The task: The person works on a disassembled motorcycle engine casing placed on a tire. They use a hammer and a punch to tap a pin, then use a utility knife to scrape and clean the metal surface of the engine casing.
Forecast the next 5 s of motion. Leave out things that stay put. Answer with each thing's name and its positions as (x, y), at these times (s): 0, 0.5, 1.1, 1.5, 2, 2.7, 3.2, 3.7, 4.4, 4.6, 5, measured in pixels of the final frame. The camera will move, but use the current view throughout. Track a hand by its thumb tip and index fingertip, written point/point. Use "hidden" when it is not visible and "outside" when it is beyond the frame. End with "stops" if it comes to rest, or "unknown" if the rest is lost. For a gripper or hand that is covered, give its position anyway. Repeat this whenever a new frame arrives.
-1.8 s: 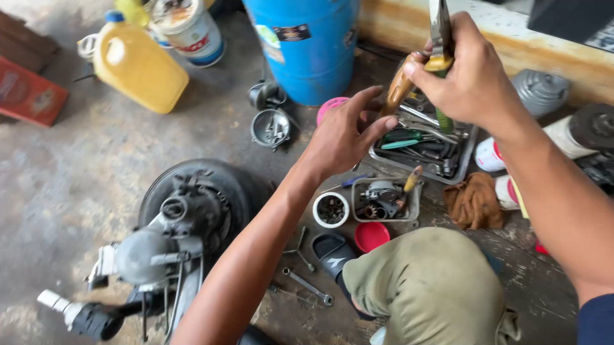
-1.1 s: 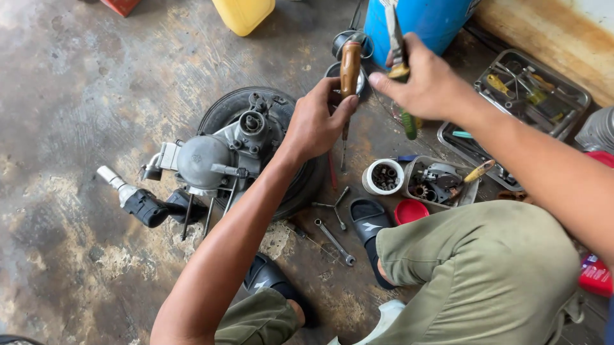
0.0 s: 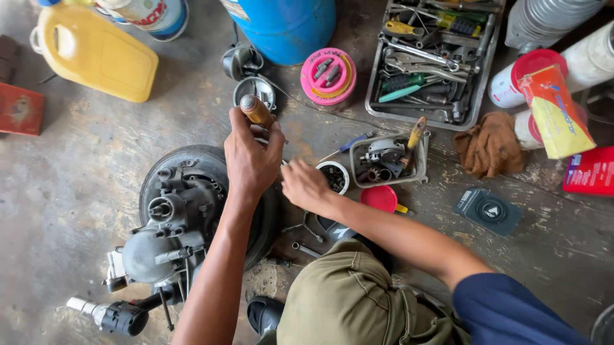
wooden-handled screwdriver: (263, 118) (379, 87) (419, 103) (331, 52) (134, 159) (61, 274) (78, 249) (89, 243) (92, 231) (91, 233) (88, 246)
green-handled pliers: (285, 164) (281, 191) (281, 191) (281, 191) (281, 191) (298, 187) (136, 138) (74, 164) (26, 207) (29, 202) (18, 217)
brown rag: (490, 146) (440, 131) (456, 133) (457, 138) (448, 168) stops
left hand: (274, 125)/(254, 118) (390, 105)/(379, 77) (430, 111)/(410, 93) (365, 60)/(333, 40) (170, 166)/(114, 146) (81, 266)/(37, 272) (98, 244)/(57, 249) (112, 239)/(60, 241) (109, 226)/(69, 233) (108, 227)/(66, 234) (103, 240)/(64, 244)
right hand: (284, 182)/(286, 171) (427, 158)/(450, 138) (437, 132)/(435, 118) (459, 134)/(472, 114) (304, 190)/(302, 178) (299, 188)/(308, 165) (190, 142)/(124, 98) (141, 169)/(60, 132) (96, 208)/(5, 177) (102, 203)/(22, 177) (88, 212)/outside

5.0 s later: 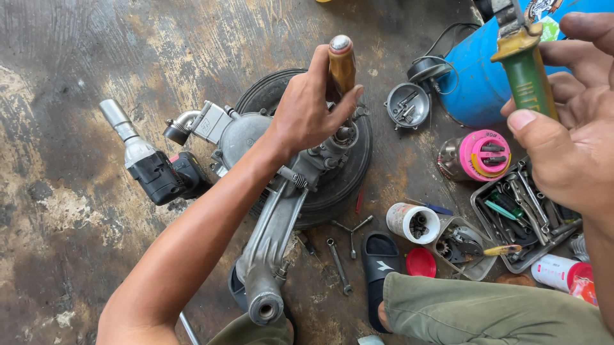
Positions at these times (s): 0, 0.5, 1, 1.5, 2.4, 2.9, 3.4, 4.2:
wooden-handled screwdriver: (343, 77) (340, 73) (332, 66) (322, 59) (329, 65) (307, 33) (368, 40) (384, 134)
green-handled pliers: (523, 63) (513, 62) (462, 41) outside (360, 2) (385, 27) (408, 52) (400, 142)
left hand: (357, 89)/(341, 52) (357, 83)/(337, 47) (350, 70)/(325, 49) (340, 60)/(315, 45) (346, 67)/(320, 56) (329, 32)/(307, 24) (395, 56)/(375, 25) (315, 103)/(318, 96)
right hand: (528, 117)/(567, 31) (517, 117)/(554, 27) (480, 78)/(480, 5) (387, 12)/outside (376, 10)/outside outside/(419, 5) (403, 68)/(388, 49) (390, 145)/(395, 147)

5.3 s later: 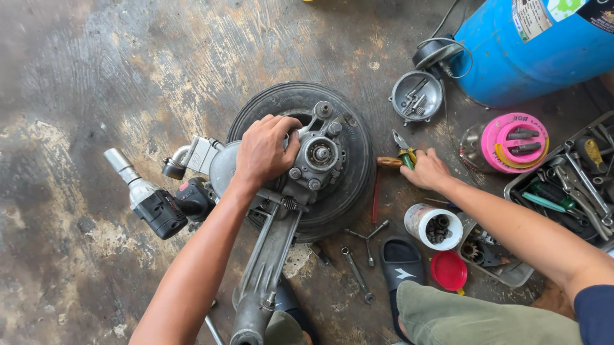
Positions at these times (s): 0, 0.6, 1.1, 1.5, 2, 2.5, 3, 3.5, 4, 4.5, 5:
green-handled pliers: (408, 155) (410, 149) (419, 146) (425, 164) stops
metal engine casing: (273, 174) (273, 174) (273, 174) (273, 174) (273, 174) (273, 174) (274, 181) (275, 178) (283, 190) (287, 195) (311, 170)
left hand: (295, 132)/(299, 127) (293, 130)/(298, 127) (293, 126)/(297, 123) (289, 124)/(290, 118) (219, 158)/(211, 172) (225, 178)/(209, 184) (194, 223)/(216, 216) (248, 271)/(261, 258) (251, 268)/(269, 261) (248, 270)/(259, 258) (215, 221)/(226, 208)
right hand: (403, 168)/(419, 158) (417, 165)/(421, 142) (396, 165)/(403, 154) (403, 136)/(420, 139) (403, 121)/(399, 103) (357, 131)/(344, 132) (341, 120)/(330, 123) (342, 111)/(329, 117) (335, 115)/(328, 121) (353, 128)/(344, 127) (403, 148)/(394, 145)

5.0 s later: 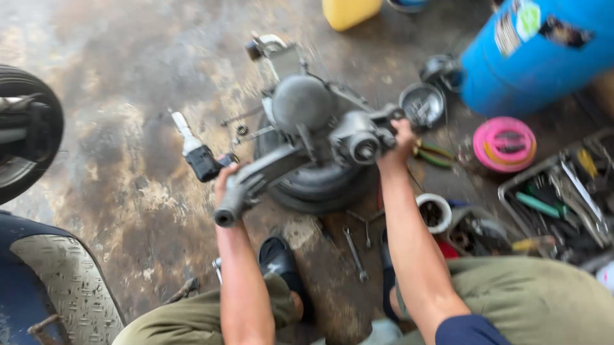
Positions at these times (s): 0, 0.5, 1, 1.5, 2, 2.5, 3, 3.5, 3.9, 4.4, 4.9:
metal engine casing: (317, 125) (307, 125) (304, 122) (309, 123) (307, 119) (301, 117) (305, 120) (305, 115) (304, 117) stops
left hand: (236, 163)/(247, 160) (239, 170)/(251, 163) (243, 168)/(256, 166) (210, 174)/(221, 175) (291, 121)/(271, 128) (309, 133)/(262, 129) stops
right hand: (397, 116)/(390, 116) (381, 121)/(384, 105) (377, 99)/(378, 101) (382, 101)/(382, 103) (377, 101)/(378, 101) (381, 88)/(413, 68) (335, 132)/(342, 126) (395, 117)/(378, 86) (403, 125)/(394, 105) (397, 141)/(389, 118) (378, 140)/(384, 118)

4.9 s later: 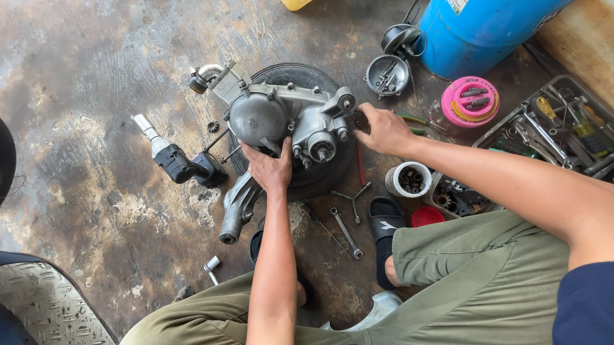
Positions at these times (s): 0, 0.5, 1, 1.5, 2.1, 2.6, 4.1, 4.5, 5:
left hand: (291, 139)/(241, 141) (291, 140)/(240, 142) (291, 141)/(242, 143) (291, 142)/(241, 145) (291, 142)/(240, 146) (291, 143)/(239, 146) (282, 143)/(234, 151) (284, 146)/(237, 150) (276, 152)/(234, 150)
right hand: (358, 133)/(360, 109) (363, 130)/(358, 111) (366, 132)/(360, 114) (365, 143)/(362, 123) (359, 153)/(356, 129) (356, 160)/(354, 134) (378, 149)/(396, 147) (380, 156)/(386, 149) (367, 147)/(350, 118)

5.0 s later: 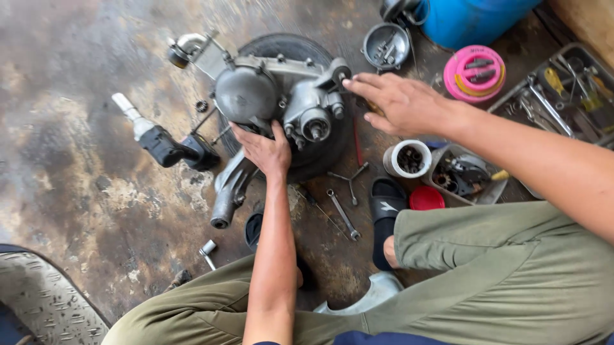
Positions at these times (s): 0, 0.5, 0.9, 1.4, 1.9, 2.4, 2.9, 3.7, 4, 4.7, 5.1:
metal engine casing: (265, 99) (262, 97) (259, 95) (258, 96) (291, 98) stops
yellow utility knife: hidden hidden hidden hidden hidden (502, 237) (440, 210) (510, 211) (564, 111) (391, 127) (379, 132)
left hand: (276, 124)/(231, 123) (276, 122)/(232, 122) (269, 115)/(229, 118) (259, 114)/(228, 113) (259, 83)/(251, 56) (510, 127)/(507, 119) (461, 160)/(464, 149) (445, 68)/(449, 52) (364, 13)/outside (331, 67)/(329, 53) (324, 70)/(326, 56)
right hand: (371, 118)/(353, 86) (351, 123)/(327, 96) (350, 112)/(320, 76) (354, 113)/(325, 72) (546, 143)/(545, 102) (599, 214)/(577, 201) (430, 213)/(437, 204) (508, 236)/(508, 231) (515, 147)/(520, 118) (373, 117)/(371, 112) (365, 136)/(373, 111)

